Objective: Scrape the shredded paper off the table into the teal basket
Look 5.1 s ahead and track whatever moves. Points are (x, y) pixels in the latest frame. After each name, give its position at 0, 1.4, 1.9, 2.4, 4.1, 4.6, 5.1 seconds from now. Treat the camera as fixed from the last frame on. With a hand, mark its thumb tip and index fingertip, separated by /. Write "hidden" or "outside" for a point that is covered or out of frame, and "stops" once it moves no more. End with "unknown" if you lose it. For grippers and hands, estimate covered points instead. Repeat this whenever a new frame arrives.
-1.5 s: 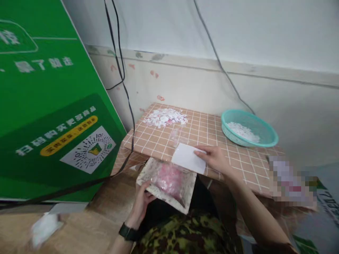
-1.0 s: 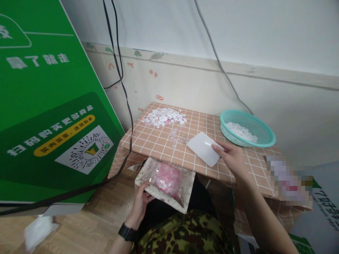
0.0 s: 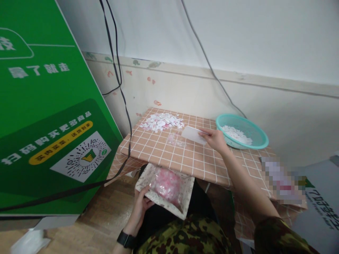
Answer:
white plastic scraper: (194, 135) (191, 153) (187, 156) (186, 153) (195, 146) (190, 151) (188, 156)
square speckled tray with pink scraps: (165, 189) (164, 189) (161, 187) (159, 189) (161, 188) (157, 188) (158, 188)
left hand: (149, 186)/(146, 182) (148, 187)/(145, 182) (143, 184)/(141, 180) (141, 185)/(141, 180) (144, 185)/(143, 181) (140, 186)/(140, 181) (140, 185)/(139, 181)
right hand: (201, 133)/(200, 129) (200, 148)/(197, 145) (195, 151)/(191, 147) (195, 147)/(191, 144) (202, 141)/(200, 138) (197, 144)/(195, 141) (195, 148)/(192, 146)

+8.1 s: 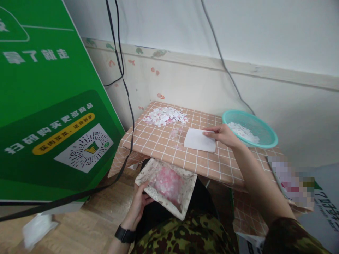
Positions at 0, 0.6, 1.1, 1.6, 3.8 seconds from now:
white plastic scraper: (200, 140) (197, 147) (194, 149) (195, 138) (191, 126)
right hand: (205, 133)/(202, 131) (206, 140)/(202, 138) (202, 145)/(200, 142) (203, 135)/(202, 132) (199, 126)/(196, 122)

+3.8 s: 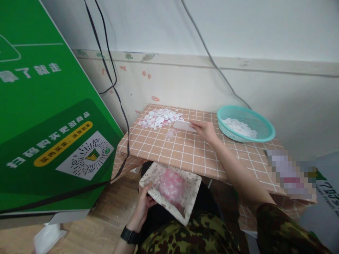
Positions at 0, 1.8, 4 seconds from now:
white plastic scraper: (184, 126) (182, 137) (171, 142)
right hand: (192, 126)/(189, 122) (193, 137)/(189, 133) (183, 139)/(176, 137)

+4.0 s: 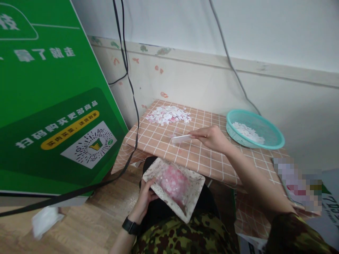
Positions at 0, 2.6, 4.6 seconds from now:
white plastic scraper: (182, 139) (195, 137) (194, 135)
right hand: (194, 137)/(187, 134) (205, 134)/(203, 130) (200, 128)/(199, 126)

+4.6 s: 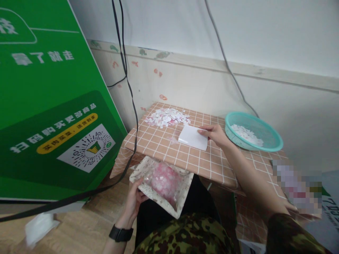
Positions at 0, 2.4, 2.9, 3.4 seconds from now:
white plastic scraper: (193, 138) (188, 140) (193, 137) (185, 139)
right hand: (200, 131)/(198, 128) (197, 136)/(195, 133) (198, 130)/(195, 128) (193, 133)/(191, 130)

